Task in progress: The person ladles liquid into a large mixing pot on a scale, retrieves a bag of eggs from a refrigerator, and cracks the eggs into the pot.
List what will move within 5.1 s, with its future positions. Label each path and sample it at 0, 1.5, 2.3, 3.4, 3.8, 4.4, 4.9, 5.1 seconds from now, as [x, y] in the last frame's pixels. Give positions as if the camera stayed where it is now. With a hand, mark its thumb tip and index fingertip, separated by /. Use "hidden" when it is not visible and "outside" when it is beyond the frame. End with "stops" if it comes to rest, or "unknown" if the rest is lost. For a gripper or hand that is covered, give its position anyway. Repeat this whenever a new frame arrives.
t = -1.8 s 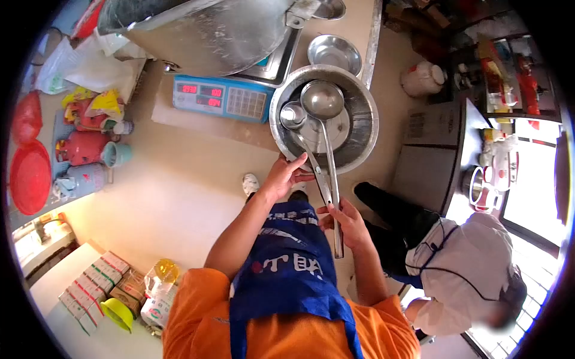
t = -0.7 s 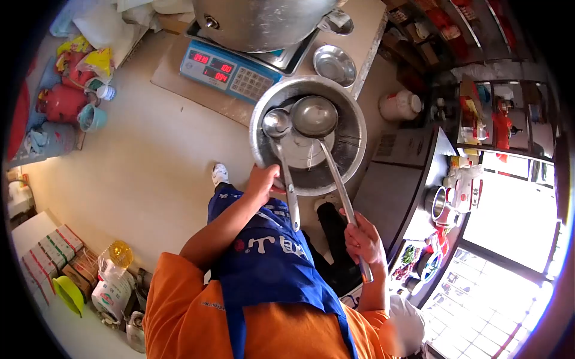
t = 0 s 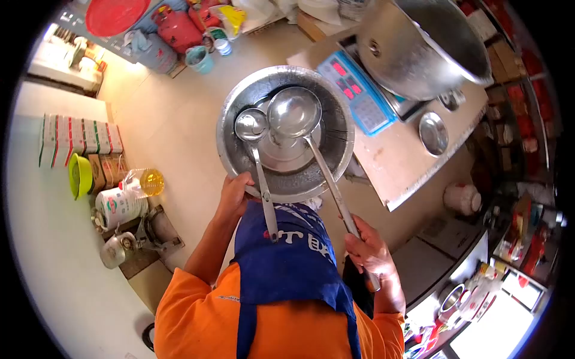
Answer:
wide stainless steel basin: [286, 135] outside hidden outside outside outside outside outside
large long-handled steel ladle: [325, 171] outside hidden [502, 23] [513, 41] [522, 64] [509, 76] [501, 76]
small steel ladle with flat handle: [259, 166] outside outside outside outside outside stops
left hand: [250, 177]/[252, 179] outside unknown

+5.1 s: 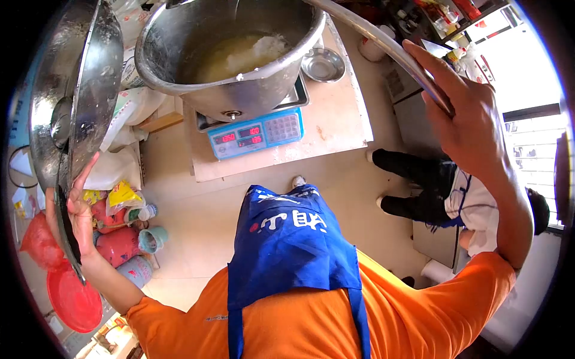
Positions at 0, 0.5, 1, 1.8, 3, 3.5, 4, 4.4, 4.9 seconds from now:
wide stainless steel basin: [78, 90] [79, 92] [82, 90] [78, 104] [81, 114] [74, 113] [75, 121] [69, 131] [76, 136]
large long-handled steel ladle: [361, 25] [334, 1] outside hidden outside outside hidden hidden outside
small steel ladle with flat handle: [61, 175] [68, 180] [74, 182] [74, 191] [74, 194] [75, 191] [84, 190] [83, 195] [94, 194]
left hand: [54, 180]/[68, 150] [60, 186]/[68, 159] [65, 189]/[70, 171] [64, 200]/[71, 178] [66, 196]/[69, 187] [66, 193]/[67, 196] [73, 200]/[76, 200] [72, 201]/[74, 208] [86, 205]/[85, 206]
right hand: [432, 96]/[412, 51] [428, 112]/[425, 83] [418, 107]/[421, 82] [476, 75]/[482, 49] [436, 78]/[436, 46] [451, 71]/[452, 40] [478, 41]/[481, 21] [485, 26]/[484, 1] [389, 83]/[378, 62]

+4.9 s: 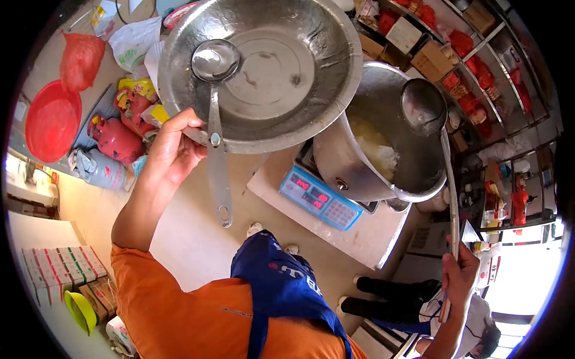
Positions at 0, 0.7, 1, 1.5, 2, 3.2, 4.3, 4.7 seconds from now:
wide stainless steel basin: [261, 70] [242, 93] [238, 105] [232, 125] [222, 135] [206, 142] [215, 85] [293, 29]
large long-handled steel ladle: [448, 171] [424, 166] [427, 176] [445, 179] [304, 154] [231, 186] [271, 113] [449, 106]
small steel ladle with flat handle: [215, 124] [202, 151] [196, 162] [185, 168] [204, 182] [209, 193] [188, 137] [253, 58]
left hand: [197, 120]/[195, 119] [185, 147]/[186, 148] [181, 158]/[179, 161] [171, 166]/[177, 161] [192, 185]/[192, 190] [195, 190]/[197, 186] [167, 132]/[176, 132] [228, 39]/[231, 43]
right hand: [448, 255]/[449, 239] [436, 243]/[424, 247] [427, 244]/[416, 261] [436, 257]/[415, 246] [352, 252]/[346, 227] [271, 220]/[258, 223] [377, 193]/[330, 204] [503, 212]/[465, 203]

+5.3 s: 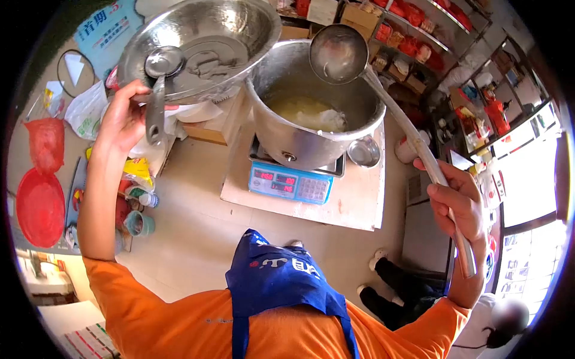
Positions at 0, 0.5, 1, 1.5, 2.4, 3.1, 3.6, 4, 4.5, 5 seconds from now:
wide stainless steel basin: [201, 52] [185, 75] [182, 73] [187, 85] [188, 78] [186, 84] stops
large long-handled steel ladle: [394, 109] [404, 124] [421, 115] [434, 122] [422, 117] [415, 118] [425, 114] [426, 109] [429, 108] [436, 102]
small steel ladle with flat handle: [158, 92] [136, 111] [131, 119] [135, 125] stops
left hand: [146, 85]/[139, 91] [133, 99]/[147, 95] [126, 108]/[139, 103] [131, 113]/[132, 116] [128, 111]/[138, 109] [128, 118]/[135, 116] [125, 121]/[134, 115] [128, 120]/[139, 112] [128, 119]/[139, 111] [126, 119]/[132, 116]
right hand: [434, 188]/[420, 167] [430, 202]/[427, 175] [447, 204]/[444, 171] [453, 195]/[452, 166] [455, 193]/[452, 165] [449, 195]/[446, 167] [454, 194]/[454, 165] [457, 194]/[458, 166] [457, 193]/[461, 162] [459, 193]/[465, 160]

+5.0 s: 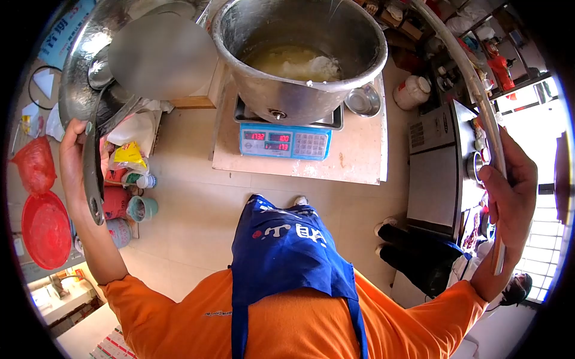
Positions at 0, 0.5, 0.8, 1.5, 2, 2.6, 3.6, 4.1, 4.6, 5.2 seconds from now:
wide stainless steel basin: [135, 58] [135, 66] [137, 62] [140, 57] [137, 49] [138, 46] [138, 70] [138, 61] [137, 55] [140, 67]
large long-handled steel ladle: [456, 49] [455, 56] [454, 58] [454, 53] [396, 54] [398, 43] [458, 35] [415, 30] [394, 37] [386, 32]
right hand: [485, 167]/[491, 126] [482, 169]/[489, 129] [483, 173]/[488, 133] [476, 159]/[485, 122] [425, 149]/[432, 133] [430, 125]/[433, 113] [468, 119]/[474, 107] [450, 118]/[453, 105] [453, 114]/[452, 102] [447, 112]/[450, 99]

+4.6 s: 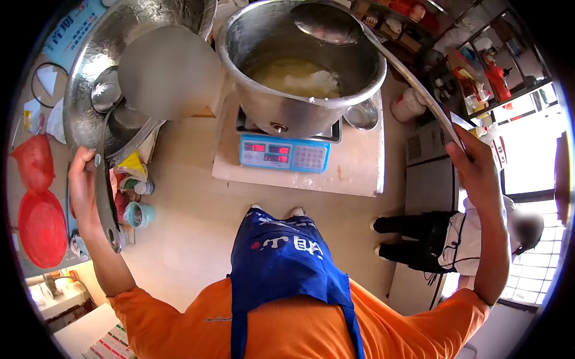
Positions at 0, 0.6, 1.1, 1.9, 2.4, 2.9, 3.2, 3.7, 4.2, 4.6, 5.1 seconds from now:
wide stainless steel basin: [141, 72] [144, 83] [143, 80] [141, 73] [126, 100] [138, 104] [135, 121] [124, 162] [134, 175] [127, 180] [106, 143]
large long-handled steel ladle: [397, 65] [390, 60] [406, 58] [387, 53] [363, 55] [366, 47] [306, 5] [180, 145] [168, 197] [161, 196] [125, 149]
small steel ladle with flat handle: [101, 154] [99, 154] [100, 154] [113, 149] [122, 170] [128, 172] [138, 178] [140, 204] [153, 208] [149, 216] [121, 191]
left hand: [91, 150]/[97, 144] [89, 150]/[95, 143] [89, 152]/[96, 144] [102, 145]/[101, 148] [107, 170]/[105, 178] [117, 179]/[115, 182] [126, 184]/[128, 179] [132, 214]/[133, 204] [150, 216]/[141, 207] [147, 227]/[147, 219] [110, 196]/[112, 196]
right hand: [448, 144]/[448, 129] [443, 141]/[446, 126] [449, 144]/[454, 127] [431, 134]/[409, 136] [413, 128]/[399, 138] [414, 119]/[380, 130] [387, 138]/[363, 116] [248, 189]/[234, 163] [206, 222]/[212, 214] [205, 221]/[206, 217] [211, 176]/[201, 193]

